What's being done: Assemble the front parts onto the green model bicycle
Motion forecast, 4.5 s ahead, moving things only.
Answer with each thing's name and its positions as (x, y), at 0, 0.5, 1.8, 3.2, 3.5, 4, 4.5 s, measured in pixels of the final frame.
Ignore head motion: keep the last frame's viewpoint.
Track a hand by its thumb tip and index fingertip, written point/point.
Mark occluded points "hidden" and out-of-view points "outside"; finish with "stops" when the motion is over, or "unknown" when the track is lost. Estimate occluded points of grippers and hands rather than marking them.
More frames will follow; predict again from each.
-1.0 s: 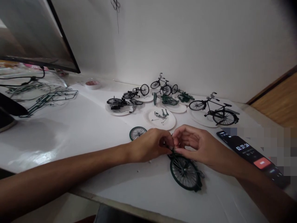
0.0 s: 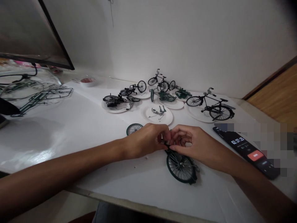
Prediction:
left hand: (167, 148)/(168, 142) (160, 141)/(160, 139) (174, 130)/(174, 136) (168, 130)/(173, 129) (169, 129)/(171, 119) (169, 131)/(169, 129) (171, 135)/(169, 131)
right hand: (171, 146)/(169, 141) (173, 147)/(171, 143) (177, 130)/(177, 132) (229, 120)/(223, 120) (172, 129)/(171, 128) (173, 131)/(172, 131) (173, 134)/(175, 133)

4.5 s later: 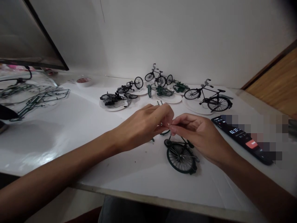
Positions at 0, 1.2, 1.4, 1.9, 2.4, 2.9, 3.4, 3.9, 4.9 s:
tiny dark pedal crank: (152, 140) hidden hidden hidden hidden hidden hidden (170, 141) (168, 142)
left hand: (169, 128)/(166, 124) (170, 136)/(174, 132) (166, 133)/(168, 133) (156, 130)/(157, 124) (157, 131)/(168, 130) (170, 138)/(169, 137) (169, 137)/(173, 132) (169, 143)/(171, 140) (170, 145)/(169, 136)
right hand: (170, 127)/(172, 126) (175, 136)/(183, 139) (175, 137)/(181, 139) (180, 130)/(184, 131) (178, 132)/(183, 133) (177, 134)/(182, 135) (177, 135)/(184, 135) (174, 140)/(180, 138) (178, 142)/(180, 149)

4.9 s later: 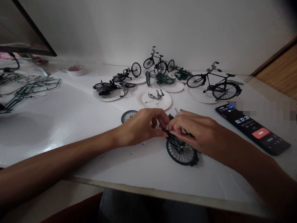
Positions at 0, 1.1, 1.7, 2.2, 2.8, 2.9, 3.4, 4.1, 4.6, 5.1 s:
small black screwdriver: hidden hidden (183, 113) (193, 112) (178, 121) (177, 120) (182, 119) (179, 128) (180, 125) (190, 105)
left hand: (169, 136)/(169, 126) (168, 134)/(174, 121) (166, 137)/(180, 115) (166, 137)/(180, 115) (168, 136)/(179, 114) (168, 136)/(180, 114) (167, 136)/(179, 109) stops
right hand: (178, 133)/(180, 140) (180, 129)/(183, 129) (187, 115)/(175, 111) (193, 109)/(185, 111) (176, 121)/(169, 116) (176, 121)/(169, 116) (180, 123)/(175, 124) (174, 130)/(170, 136) (175, 128)/(171, 130) (186, 105)/(181, 107)

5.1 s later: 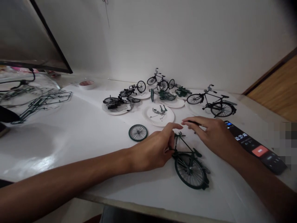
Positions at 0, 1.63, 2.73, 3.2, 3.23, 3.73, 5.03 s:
small black screwdriver: (193, 123) hidden hidden hidden hidden hidden (186, 138)
left hand: (173, 153)/(184, 129) (171, 153)/(179, 136) stops

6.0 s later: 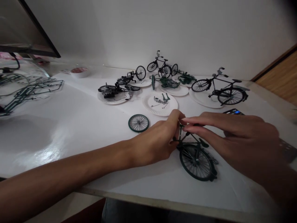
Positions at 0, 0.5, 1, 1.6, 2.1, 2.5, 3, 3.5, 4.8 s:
green model bicycle without front wheel: (192, 147) (191, 146) (191, 146) (191, 146) (190, 146) (190, 146) (191, 146) (190, 149) (191, 140)
small black screwdriver: (191, 129) (187, 131) (189, 131) (193, 128) (194, 132) (197, 130) (196, 126) (188, 134) (204, 124)
left hand: (177, 144)/(183, 130) (177, 143)/(183, 129) (177, 143)/(184, 129) (177, 144)/(187, 128) (176, 145)/(186, 128) (177, 144)/(187, 128) (181, 146)/(189, 129) (182, 143)/(187, 130) (183, 133)/(185, 132)
right hand: (192, 128)/(184, 125) (191, 126)/(183, 122) (192, 126)/(184, 126) (189, 127)/(192, 133) (192, 130)/(187, 133) (187, 130)/(190, 132) (189, 125)/(194, 130) (193, 127)/(181, 133) (200, 111)/(197, 107)

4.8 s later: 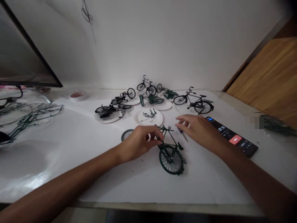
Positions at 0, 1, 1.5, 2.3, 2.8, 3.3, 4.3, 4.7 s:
green model bicycle without front wheel: (169, 147) (163, 129) (162, 135) (164, 132) (161, 134) (164, 131) (165, 131) (163, 136)
small black screwdriver: (182, 133) hidden hidden hidden hidden (185, 145) (185, 145) hidden
left hand: (163, 142)/(164, 141) (154, 130)/(156, 132) (158, 131)/(161, 131) (155, 135)/(154, 135) (162, 137)/(160, 135) (155, 132)/(154, 131) (155, 127)/(156, 127) (161, 135)/(164, 132)
right hand: (177, 123)/(176, 119) (169, 126)/(166, 128) (166, 130)/(163, 132) (169, 126)/(168, 129) (166, 130)/(164, 134) (170, 125)/(169, 128) (171, 126)/(169, 128) (168, 129)/(164, 132)

